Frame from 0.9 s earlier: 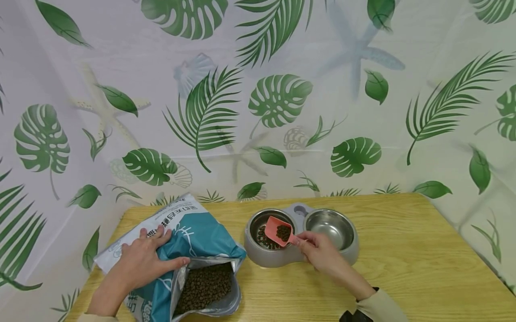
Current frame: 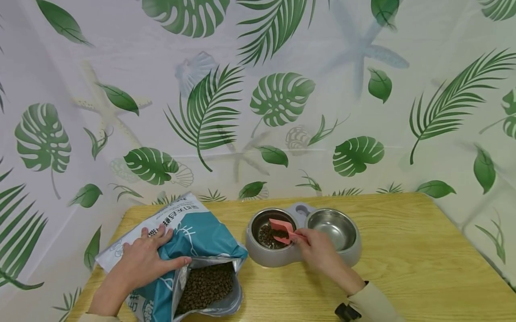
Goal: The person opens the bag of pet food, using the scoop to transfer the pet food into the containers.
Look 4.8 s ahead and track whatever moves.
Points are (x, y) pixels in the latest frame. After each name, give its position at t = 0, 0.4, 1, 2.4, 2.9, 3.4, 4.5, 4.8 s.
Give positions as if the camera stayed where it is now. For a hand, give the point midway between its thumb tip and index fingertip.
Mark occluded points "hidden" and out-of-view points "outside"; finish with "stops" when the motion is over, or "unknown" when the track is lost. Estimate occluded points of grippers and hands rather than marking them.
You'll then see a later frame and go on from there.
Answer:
pink plastic scoop: (285, 232) (294, 225) (285, 231) (228, 301) (219, 299) (218, 297) (217, 291) (232, 272)
right hand: (297, 233) (305, 227) (303, 231) (246, 297) (236, 297) (242, 297) (248, 297) (259, 282)

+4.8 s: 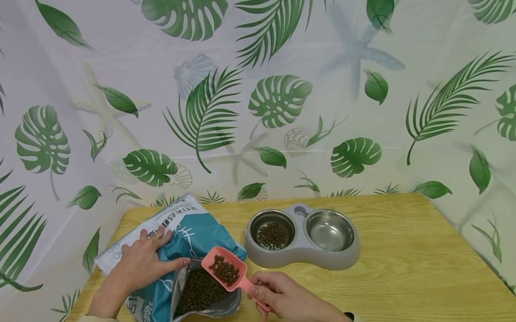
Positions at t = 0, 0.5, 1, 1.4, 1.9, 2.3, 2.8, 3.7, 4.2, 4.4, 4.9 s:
pink plastic scoop: (231, 273) (269, 232) (286, 230) (286, 229) (282, 230) (280, 228) (274, 255) (223, 304) (215, 298) (216, 295) (214, 290)
right hand: (258, 282) (286, 245) (300, 234) (298, 232) (295, 230) (298, 230) (290, 265) (245, 305) (229, 298) (232, 296) (235, 294)

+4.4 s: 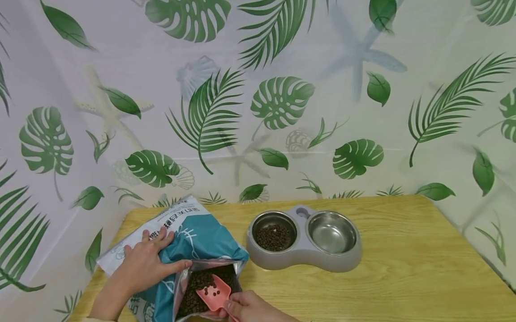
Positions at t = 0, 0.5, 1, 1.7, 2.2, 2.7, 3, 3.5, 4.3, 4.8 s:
pink plastic scoop: (218, 296) (216, 292) (223, 294) (251, 255) (286, 231) (293, 227) (288, 221) (287, 222) (249, 280) (231, 289)
right hand: (233, 298) (237, 296) (244, 298) (270, 261) (297, 238) (302, 235) (298, 232) (297, 229) (270, 281) (253, 300)

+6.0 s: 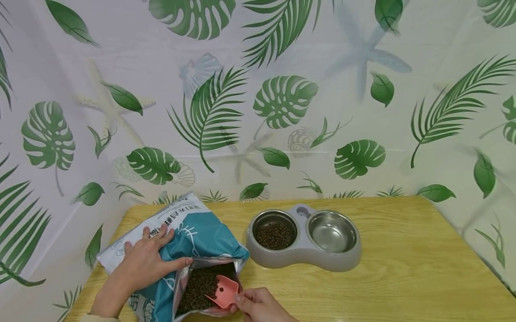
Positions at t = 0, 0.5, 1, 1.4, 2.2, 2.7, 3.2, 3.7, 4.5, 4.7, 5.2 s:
pink plastic scoop: (227, 293) (225, 294) (224, 284) (242, 260) (291, 228) (290, 222) (278, 233) (252, 284) (229, 305) (226, 303) (219, 295)
right hand: (243, 291) (247, 293) (248, 287) (262, 264) (299, 235) (301, 231) (290, 240) (270, 283) (245, 298) (239, 297) (238, 294)

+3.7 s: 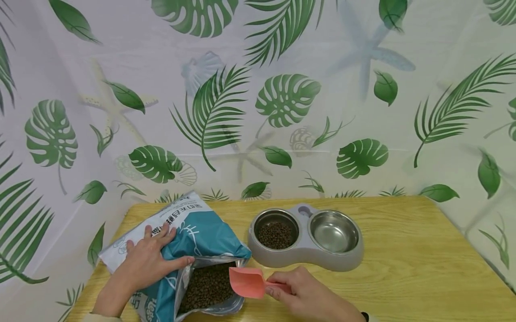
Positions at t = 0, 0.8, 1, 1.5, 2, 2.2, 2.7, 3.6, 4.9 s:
pink plastic scoop: (253, 284) (230, 304) (227, 302) (221, 294) (226, 294) (229, 295) (225, 289) (280, 237) (289, 223)
right hand: (272, 283) (247, 297) (240, 296) (239, 293) (245, 294) (250, 295) (252, 289) (294, 239) (299, 232)

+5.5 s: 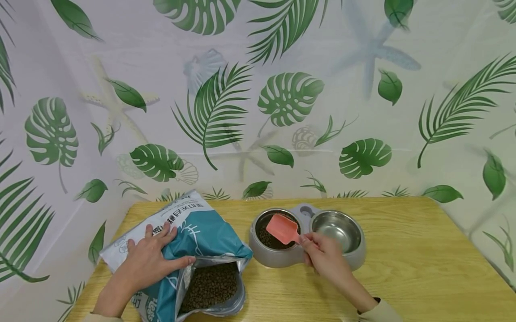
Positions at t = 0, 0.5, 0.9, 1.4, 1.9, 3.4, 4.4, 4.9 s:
pink plastic scoop: (287, 231) (270, 266) (258, 291) (239, 306) (225, 300) (229, 285) (295, 229) (290, 227)
right hand: (302, 235) (297, 267) (286, 287) (263, 299) (245, 296) (258, 288) (309, 233) (303, 234)

